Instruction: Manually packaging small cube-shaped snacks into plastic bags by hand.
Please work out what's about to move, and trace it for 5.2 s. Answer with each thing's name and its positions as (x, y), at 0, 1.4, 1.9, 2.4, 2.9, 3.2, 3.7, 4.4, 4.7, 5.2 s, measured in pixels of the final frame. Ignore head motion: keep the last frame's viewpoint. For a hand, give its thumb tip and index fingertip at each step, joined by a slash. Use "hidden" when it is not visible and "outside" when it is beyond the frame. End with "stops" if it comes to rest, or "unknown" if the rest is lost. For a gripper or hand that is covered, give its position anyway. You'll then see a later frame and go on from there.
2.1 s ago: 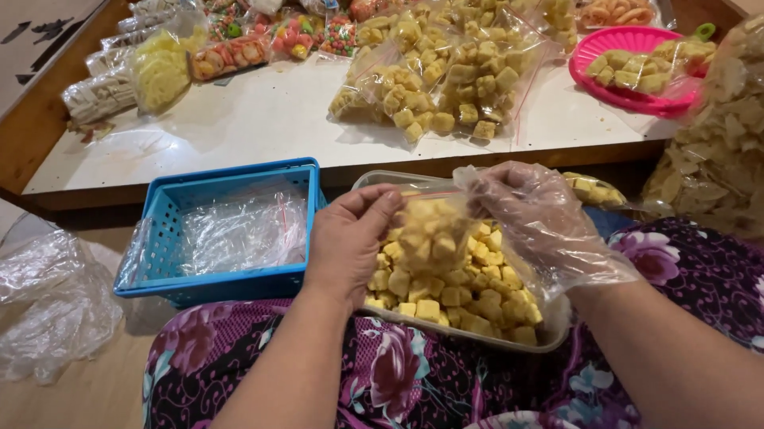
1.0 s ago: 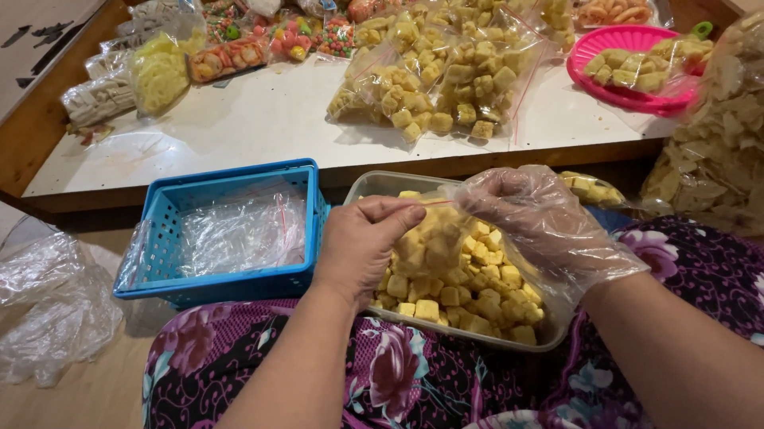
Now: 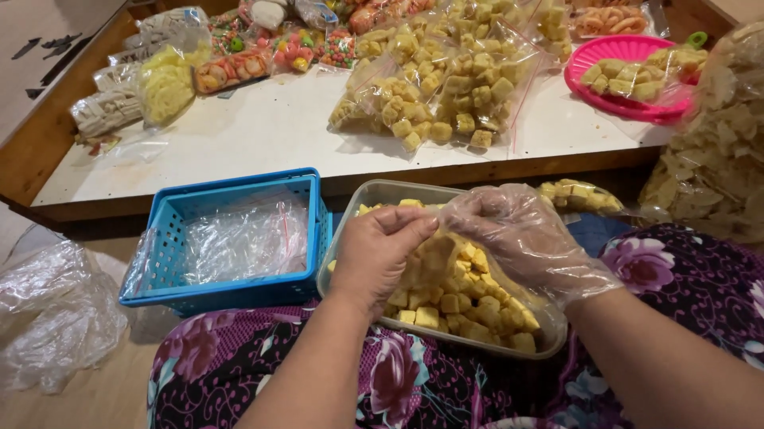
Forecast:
small clear zip bag of yellow cubes: (432, 253) (569, 188) stops
small clear zip bag with red seal line: hidden hidden hidden hidden (268, 224) (409, 256) (403, 248) (424, 233) (403, 226) (412, 233)
left hand: (434, 217)/(428, 211) (317, 237)/(303, 233) (295, 244)/(295, 258) (273, 256)/(272, 261) (269, 238)/(247, 226) (415, 250)/(409, 248) (422, 259)/(390, 239) (435, 261)/(438, 245) (447, 287)/(446, 207) (398, 255)/(409, 198)
right hand: (434, 212)/(448, 232) (516, 189)/(544, 175) (467, 216)/(476, 197) (453, 215)/(468, 208) (441, 224)/(450, 217) (397, 280)/(402, 267) (406, 270)/(409, 281) (429, 256)/(422, 245) (413, 263)/(407, 236) (425, 225)/(420, 243)

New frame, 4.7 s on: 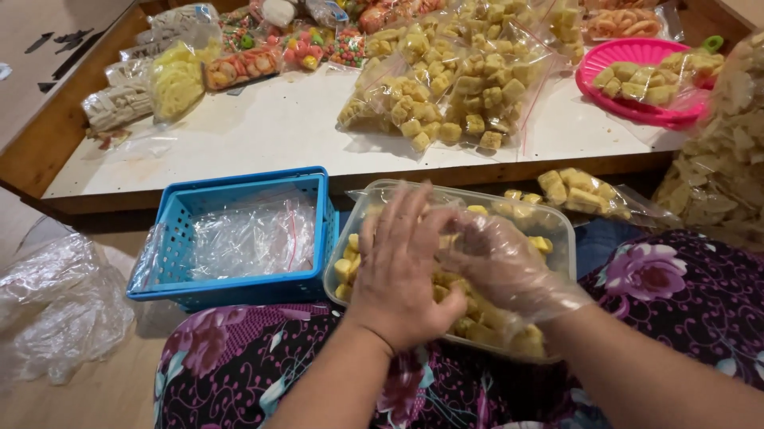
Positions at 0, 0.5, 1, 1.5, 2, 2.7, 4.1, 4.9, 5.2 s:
small clear zip bag with red seal line: (412, 226) (420, 234) (425, 244) (427, 246) (407, 248) (412, 256) (412, 251) (414, 262) (413, 263)
left hand: (455, 288)/(456, 208) (405, 255)/(418, 199) (409, 245)/(408, 229) (425, 273)/(427, 224) (417, 265)/(396, 228) (411, 271)/(400, 233) (421, 283)/(401, 206) (431, 264)/(398, 221) (418, 270)/(399, 224)
right hand: (421, 264)/(415, 237) (435, 226)/(429, 244) (414, 227)/(411, 225) (401, 221)/(415, 254) (456, 286)/(461, 266) (464, 236)/(457, 224) (422, 262)/(423, 241) (453, 255)/(452, 251) (448, 283)/(447, 263)

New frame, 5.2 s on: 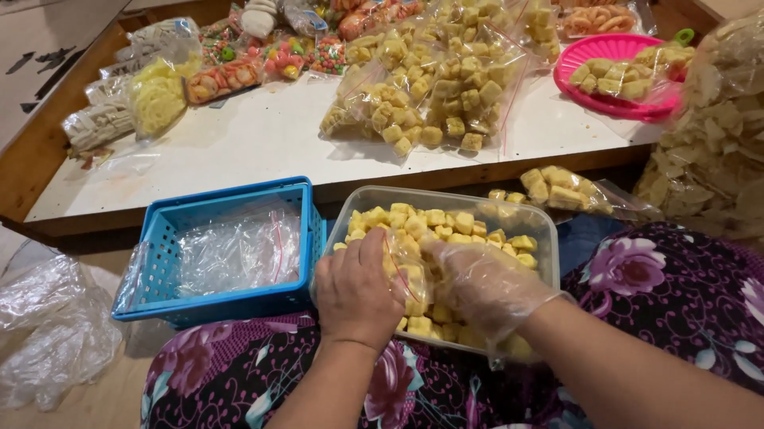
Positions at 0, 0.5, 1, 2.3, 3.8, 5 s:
small clear zip bag with red seal line: (398, 268) (393, 265) (390, 268) (390, 273) (400, 263) (391, 250)
left hand: (403, 274)/(381, 229) (396, 275)/(376, 229) (391, 273)/(390, 239) (389, 260)/(392, 240) (374, 258)/(381, 243) (396, 263)/(374, 223)
right hand: (433, 286)/(432, 266) (430, 235)/(446, 220) (391, 274)/(387, 264) (433, 296)/(430, 267) (415, 234)/(437, 269) (416, 232)/(419, 246)

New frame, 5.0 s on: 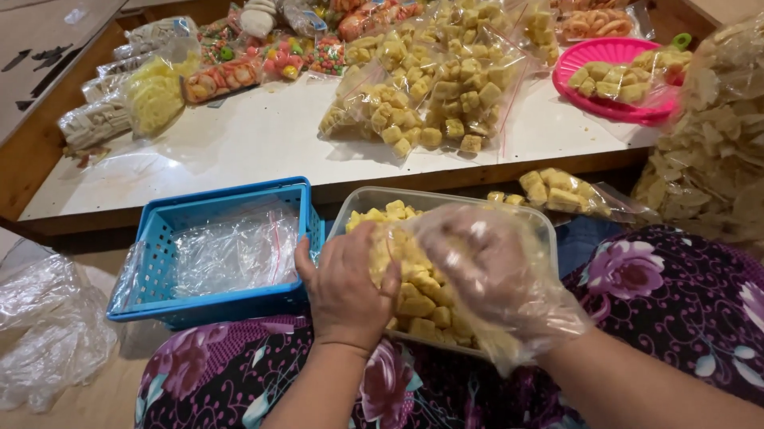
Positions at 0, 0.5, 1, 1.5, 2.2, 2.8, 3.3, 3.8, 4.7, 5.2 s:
small clear zip bag with red seal line: (389, 253) (392, 251) (390, 257) (389, 259) (392, 257) (392, 270) (395, 275) (398, 273) (390, 266) (385, 272)
left hand: (394, 266)/(372, 226) (404, 264)/(368, 213) (412, 268)/(380, 225) (393, 256)/(383, 262) (399, 260)/(380, 248) (385, 275)/(393, 241) (393, 272)/(401, 249) (407, 265)/(389, 248) (394, 263)/(382, 240) (402, 267)/(383, 257)
right hand: (414, 234)/(417, 249) (442, 302)/(441, 281) (401, 254)/(420, 247) (448, 260)/(446, 245) (452, 296)/(458, 288) (399, 279)/(392, 262) (403, 288)/(395, 293) (451, 294)/(455, 274) (390, 276)/(392, 275) (419, 249)/(421, 252)

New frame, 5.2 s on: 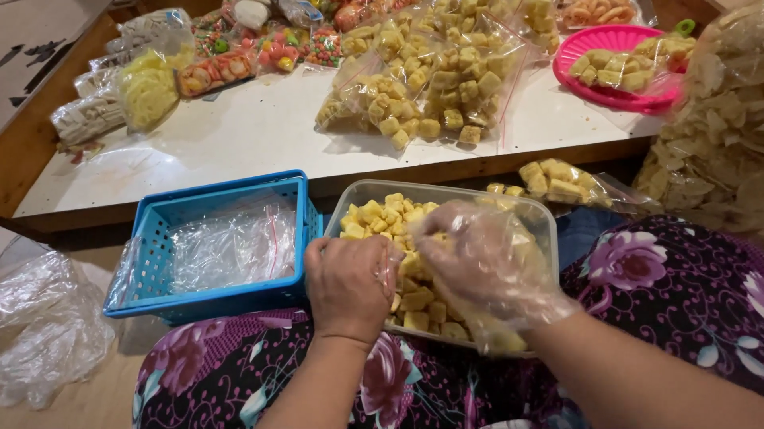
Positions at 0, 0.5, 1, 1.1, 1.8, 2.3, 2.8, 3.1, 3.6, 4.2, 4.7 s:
small clear zip bag with red seal line: (384, 265) (392, 255) (391, 251) (394, 254) (388, 263) (386, 263) (396, 249) (379, 236) (371, 239) (380, 241) (382, 241)
left hand: (401, 259)/(382, 250) (386, 265)/(377, 228) (405, 258)/(380, 230) (406, 258)/(389, 233) (393, 256)/(388, 234) (392, 256)/(388, 240) (393, 261)/(394, 265) (391, 253)/(363, 229) (384, 255)/(361, 236) (396, 257)/(363, 220) (391, 258)/(365, 222)
right hand: (419, 241)/(420, 243) (422, 282)/(426, 266) (400, 246)/(415, 240) (392, 260)/(408, 255) (378, 272)/(384, 271) (391, 256)/(400, 265) (415, 226)/(427, 250) (426, 223)/(440, 226) (433, 281)/(435, 267) (440, 293)/(438, 286) (437, 296)/(433, 289)

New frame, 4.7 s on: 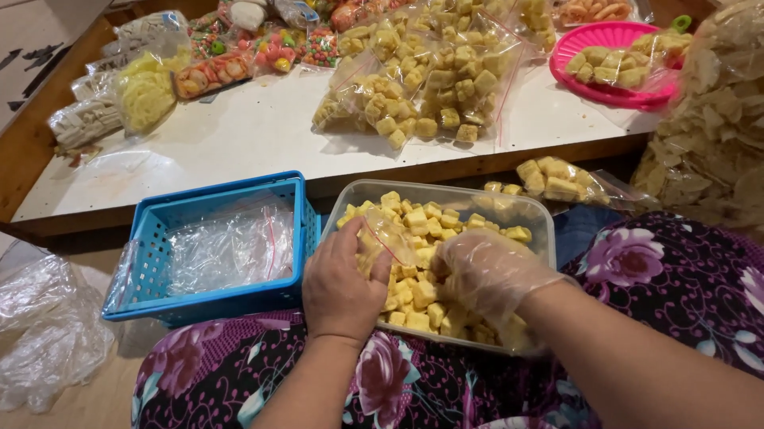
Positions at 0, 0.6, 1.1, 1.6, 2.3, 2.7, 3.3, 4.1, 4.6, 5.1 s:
small clear zip bag with red seal line: (380, 241) (381, 241) (378, 245) (389, 250) (391, 261) (390, 262) (391, 243) (384, 247) (391, 244) (390, 245)
left hand: (388, 257)/(362, 221) (391, 257)/(366, 221) (401, 258)/(367, 223) (404, 267)/(382, 227) (396, 270)/(398, 232) (399, 267)/(391, 235) (404, 267)/(389, 221) (396, 254)/(380, 222) (391, 275)/(376, 211) (389, 280)/(373, 208)
right hand: (435, 295)/(431, 287) (448, 224)/(449, 212) (410, 231)/(403, 205) (397, 256)/(393, 232) (371, 271)/(389, 281) (385, 267)/(385, 279) (407, 226)/(400, 224) (421, 227)/(435, 231) (426, 279)/(430, 263) (434, 284)/(433, 273)

